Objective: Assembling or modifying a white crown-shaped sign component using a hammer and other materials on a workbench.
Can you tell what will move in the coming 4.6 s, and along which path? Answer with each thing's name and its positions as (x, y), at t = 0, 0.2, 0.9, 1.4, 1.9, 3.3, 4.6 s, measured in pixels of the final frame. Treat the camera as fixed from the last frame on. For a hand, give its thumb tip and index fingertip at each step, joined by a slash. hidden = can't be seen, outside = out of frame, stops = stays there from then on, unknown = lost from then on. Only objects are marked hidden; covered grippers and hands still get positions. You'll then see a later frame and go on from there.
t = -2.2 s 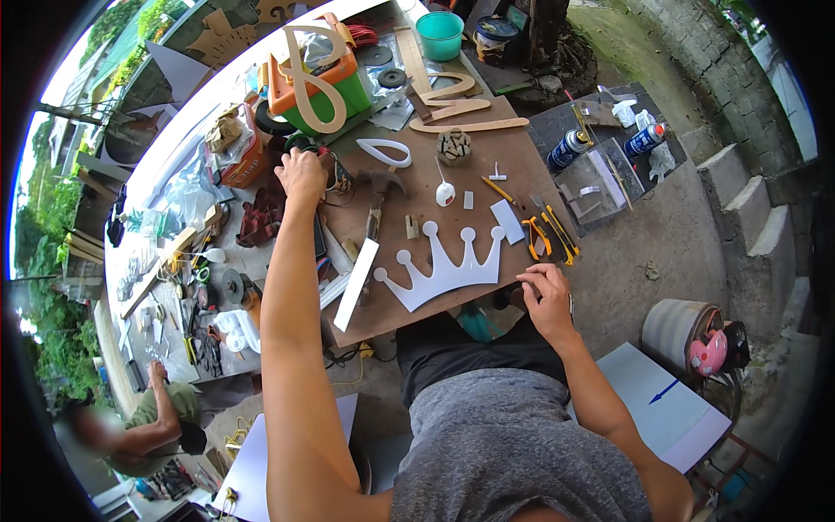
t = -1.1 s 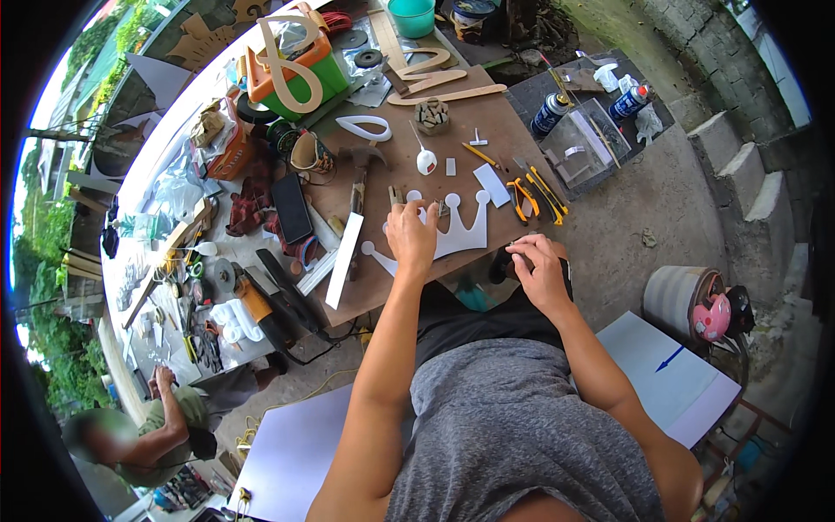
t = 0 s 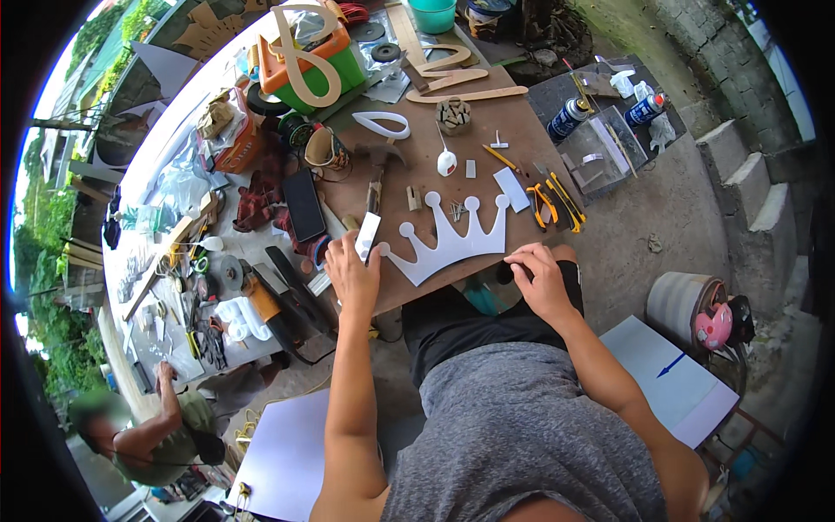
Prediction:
claw hammer with wooden handle: (376, 185) (376, 185) (372, 185) (363, 178) (571, 222) (593, 289) (532, 215)
long white rectangular strip: (363, 245) (355, 240) (351, 250) (348, 257) stops
left hand: (376, 248)/(356, 230) (360, 243)/(346, 223) (377, 198)/(360, 194) (369, 188)/(355, 187) (558, 265)/(547, 245) (478, 208)/(479, 200) (493, 208)/(491, 203)
right hand: (515, 267)/(511, 261) (508, 271)/(504, 264) (518, 278)/(514, 271) (508, 277)/(505, 270) (549, 224)/(540, 207) (575, 288)/(574, 275) (525, 227)/(536, 216)

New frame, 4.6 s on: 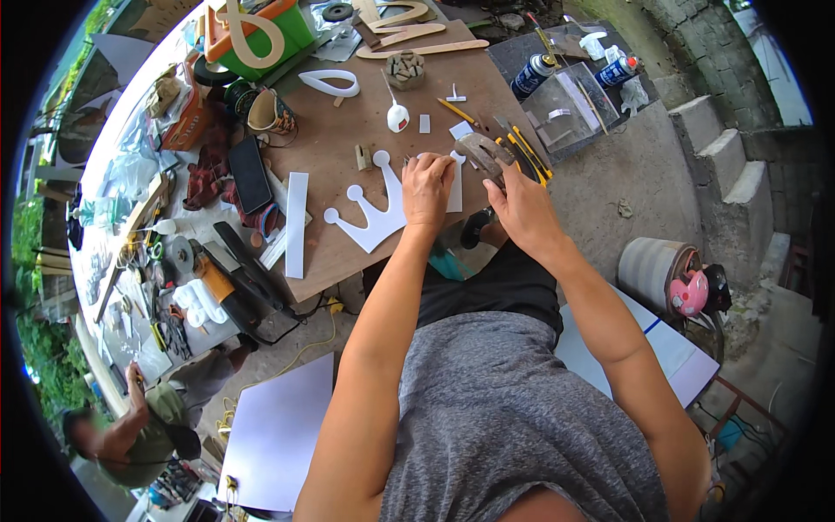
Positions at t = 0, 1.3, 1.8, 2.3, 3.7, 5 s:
claw hammer with wooden handle: (493, 167) (520, 214) (515, 218) (512, 219) (470, 227) (363, 212)
left hand: (452, 165)/(449, 161) (389, 239)/(388, 220) (384, 238)/(387, 223) (405, 191)/(399, 180) (337, 212)/(335, 208) (339, 211)/(337, 207)
right hand: (487, 183)/(499, 172) (517, 229)/(520, 208) (513, 235)/(516, 217) (509, 236)/(515, 223) (468, 246)/(478, 236) (371, 233)/(385, 219)

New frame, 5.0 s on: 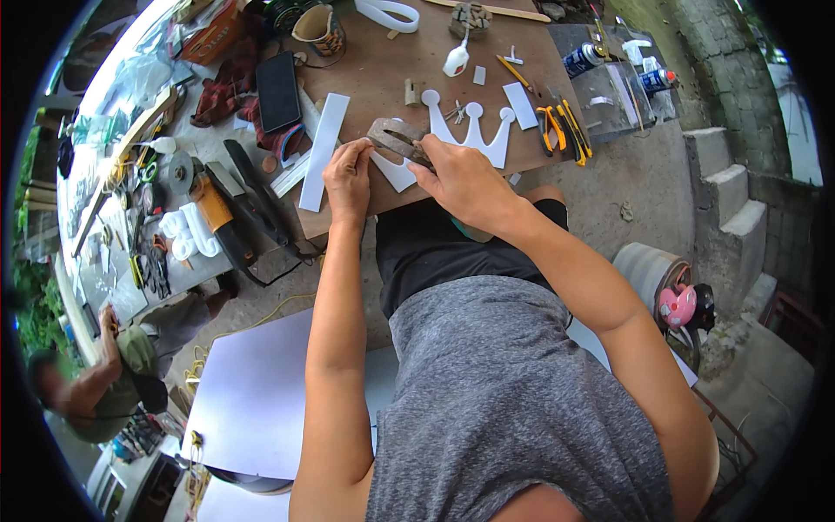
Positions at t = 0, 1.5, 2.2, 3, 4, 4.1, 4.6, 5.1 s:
claw hammer with wooden handle: (407, 146) (529, 181) (537, 199) (535, 204) (529, 210) (525, 210) (512, 201) (477, 172)
left hand: (368, 147)/(366, 143) (421, 187)/(418, 166) (409, 184)/(410, 170) (455, 119)/(452, 106) (382, 138)/(379, 132) (386, 137)/(382, 131) (388, 138)/(386, 131) (392, 137)/(390, 130)
right hand: (413, 169)/(429, 158) (526, 199)/(530, 179) (533, 217)/(535, 199) (532, 222)/(534, 203) (527, 228)/(530, 213) (523, 229)/(526, 214) (511, 220)/(516, 199) (479, 193)/(493, 186)

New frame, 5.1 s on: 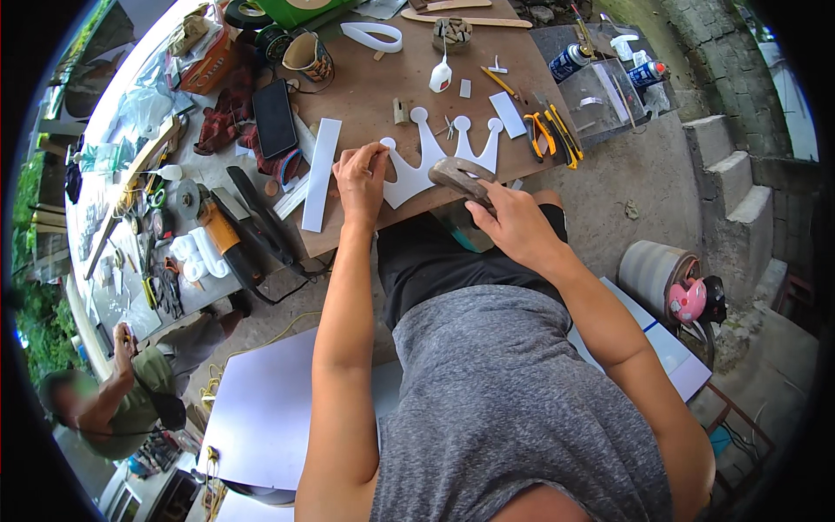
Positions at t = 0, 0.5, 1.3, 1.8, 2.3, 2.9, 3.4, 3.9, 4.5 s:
claw hammer with wooden handle: (467, 184) (405, 145) (477, 167) (530, 220) (529, 225) (506, 217) (494, 210) (475, 193) (413, 161)
left hand: (386, 155)/(384, 149) (388, 158)/(384, 151) (378, 166)/(369, 147) (444, 131)/(441, 120) (434, 142)/(433, 131) (393, 173)/(388, 170) (390, 169)/(386, 165) stops
right hand: (470, 205)/(484, 197) (414, 168)/(430, 158) (477, 191)/(480, 173) (529, 239)/(531, 223) (531, 243)/(534, 230) (508, 236)/(511, 221) (497, 229)/(502, 211) (478, 213)/(491, 206) (423, 182)/(437, 172)

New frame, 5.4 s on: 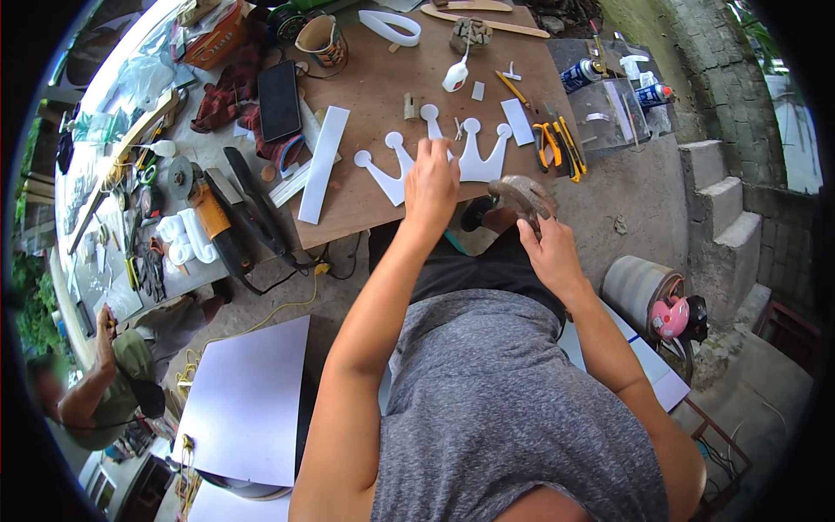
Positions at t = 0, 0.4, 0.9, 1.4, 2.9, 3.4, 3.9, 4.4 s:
claw hammer with wooden handle: (524, 204) (532, 222) (524, 222) (528, 224) (520, 226) (496, 212) (452, 177) (417, 166)
left hand: (459, 161)/(450, 148) (455, 135)/(447, 131) (453, 136)/(451, 134) (457, 132)/(445, 127) (446, 160)/(443, 150) (393, 172)/(390, 169) (399, 168)/(396, 166) (401, 171)/(397, 169)
right hand: (522, 223)/(526, 209) (527, 240)/(530, 225) (522, 238)/(525, 222) (523, 242)/(528, 227) (520, 245)/(524, 229) (498, 232)/(503, 213) (456, 201)/(475, 196) (429, 189)/(445, 180)

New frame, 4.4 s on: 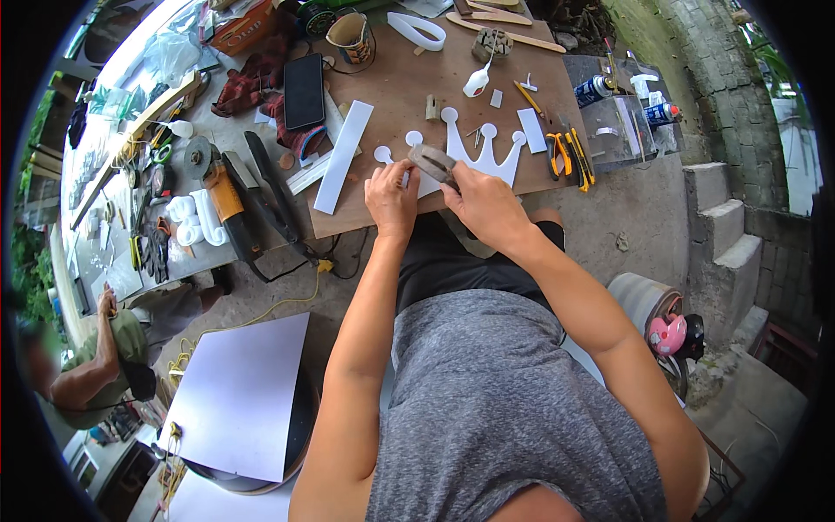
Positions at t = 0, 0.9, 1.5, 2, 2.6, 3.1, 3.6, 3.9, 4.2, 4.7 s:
claw hammer with wooden handle: (434, 166) (540, 202) (544, 227) (524, 227) (530, 231) (517, 218) (497, 197) (480, 182) (460, 173) (442, 165)
left hand: (415, 171)/(412, 169) (477, 167)/(473, 153) (467, 138)/(464, 133) (473, 167)/(460, 156) (469, 156)/(464, 154) (409, 174)/(405, 169) (408, 175)/(405, 172) (410, 177)/(407, 172) stops
right hand: (445, 188)/(460, 181) (537, 219)/(541, 204) (540, 243)/(543, 226) (523, 244)/(528, 238) (531, 248)/(534, 230) (518, 236)/(522, 227) (498, 218)/(505, 204) (484, 205)/(496, 200) (467, 197)/(482, 191) (447, 190)/(464, 183)

